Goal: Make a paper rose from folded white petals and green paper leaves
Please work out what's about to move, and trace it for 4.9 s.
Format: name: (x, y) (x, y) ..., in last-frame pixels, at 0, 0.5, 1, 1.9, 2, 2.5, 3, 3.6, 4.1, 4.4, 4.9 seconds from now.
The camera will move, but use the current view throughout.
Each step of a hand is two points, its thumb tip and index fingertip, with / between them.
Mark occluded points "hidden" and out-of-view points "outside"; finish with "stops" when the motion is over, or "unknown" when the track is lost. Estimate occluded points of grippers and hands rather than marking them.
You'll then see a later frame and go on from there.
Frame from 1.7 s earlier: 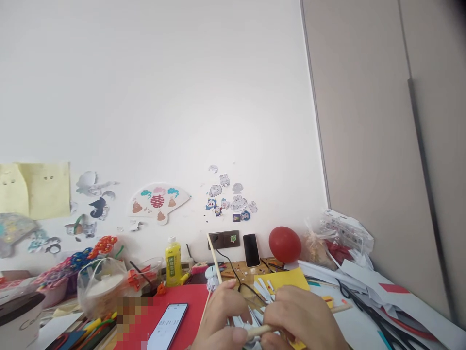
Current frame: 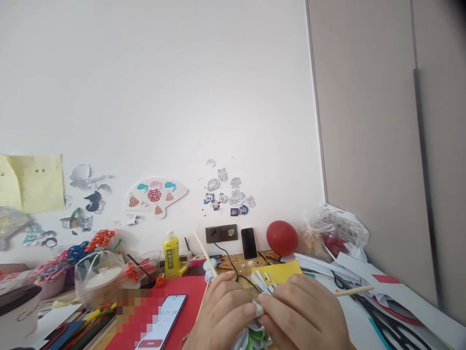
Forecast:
white and green paper rose on a stick: (253, 336) (251, 341) (253, 338) (246, 325) (246, 326) (248, 329) (249, 336) stops
wooden chopstick: (313, 299) (311, 299) (307, 299) (308, 299) (309, 300) (308, 295) (306, 299) (307, 302) (304, 300) (306, 306) (304, 310)
left hand: (246, 330)/(255, 312) (253, 332)/(259, 311) (248, 317)/(262, 306) (235, 293)/(245, 289) (236, 296)/(247, 295) (249, 319)/(247, 288) (243, 314)/(254, 295) (233, 305)/(250, 292) (244, 315)/(256, 295) (241, 313)/(257, 300) (239, 311)/(257, 299)
right hand: (264, 310)/(258, 300) (265, 308)/(254, 312) (265, 310)/(256, 305) (271, 297)/(262, 293) (270, 301)/(261, 297) (265, 308)/(268, 313) (272, 317)/(255, 317) (270, 321)/(249, 308) (267, 319)/(257, 317) (264, 318)/(259, 324) (265, 317)/(254, 312)

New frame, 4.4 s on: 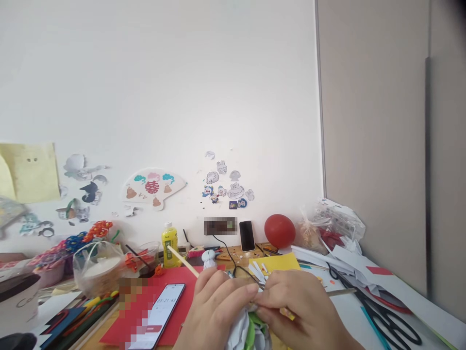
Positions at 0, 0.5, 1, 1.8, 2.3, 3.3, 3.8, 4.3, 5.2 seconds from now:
white and green paper rose on a stick: (248, 329) (247, 328) (244, 309) (241, 319) (233, 313) (236, 313) (240, 317) stops
wooden chopstick: (306, 297) (303, 300) (305, 294) (305, 295) (298, 303) (305, 295) (304, 303) (307, 303) (308, 286)
left hand: (239, 303)/(256, 291) (237, 301)/(256, 289) (227, 268)/(245, 270) (234, 303)/(240, 296) (222, 293)/(221, 282) (237, 305)/(229, 299) (237, 310)/(235, 301) (240, 311)/(241, 301) (249, 321)/(232, 271)
right hand: (263, 308)/(258, 314) (264, 307)/(253, 302) (268, 282)/(261, 283) (265, 298)/(260, 307) (258, 309)/(255, 305) (260, 300)/(248, 286) (260, 302)/(249, 294) (258, 300)/(249, 295) (272, 287)/(261, 294)

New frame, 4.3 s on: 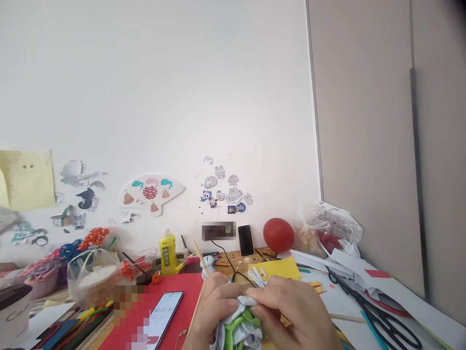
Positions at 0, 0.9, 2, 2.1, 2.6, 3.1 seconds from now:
white and green paper rose on a stick: (238, 326) (240, 326) (245, 333) (245, 335) (248, 337) (249, 337)
wooden chopstick: (304, 308) (305, 291) (305, 295) (304, 294) (309, 298) (315, 300)
left hand: (238, 318)/(240, 307) (248, 328)/(231, 278) (242, 326)/(250, 295) (249, 341)/(250, 298) (251, 342)/(253, 291) (255, 347)/(255, 291)
right hand: (256, 307)/(247, 302) (270, 292)/(259, 300) (259, 319)/(250, 317) (257, 321)/(252, 321) (258, 321)/(253, 325) (257, 313)/(256, 323)

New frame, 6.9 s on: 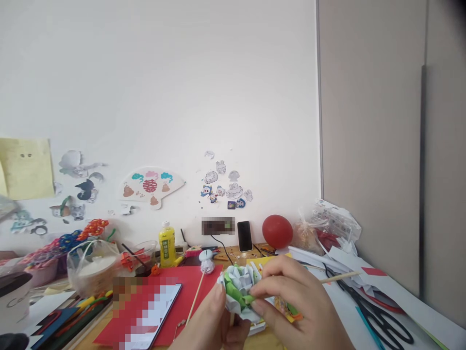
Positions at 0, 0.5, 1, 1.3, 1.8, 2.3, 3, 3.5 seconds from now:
left hand: (225, 276)/(252, 302) (230, 276)/(252, 315) (244, 304)/(249, 297) (253, 296)/(247, 293) (259, 303)/(251, 291) (264, 309)/(253, 310) (235, 288)/(252, 301) (236, 290)/(256, 317)
right hand: (259, 293)/(253, 298) (259, 294)/(253, 299) (260, 293)/(255, 296) (257, 303)/(256, 299) (260, 293)/(261, 297) (265, 292)/(268, 314) (273, 298)/(259, 292) (264, 299)/(253, 293)

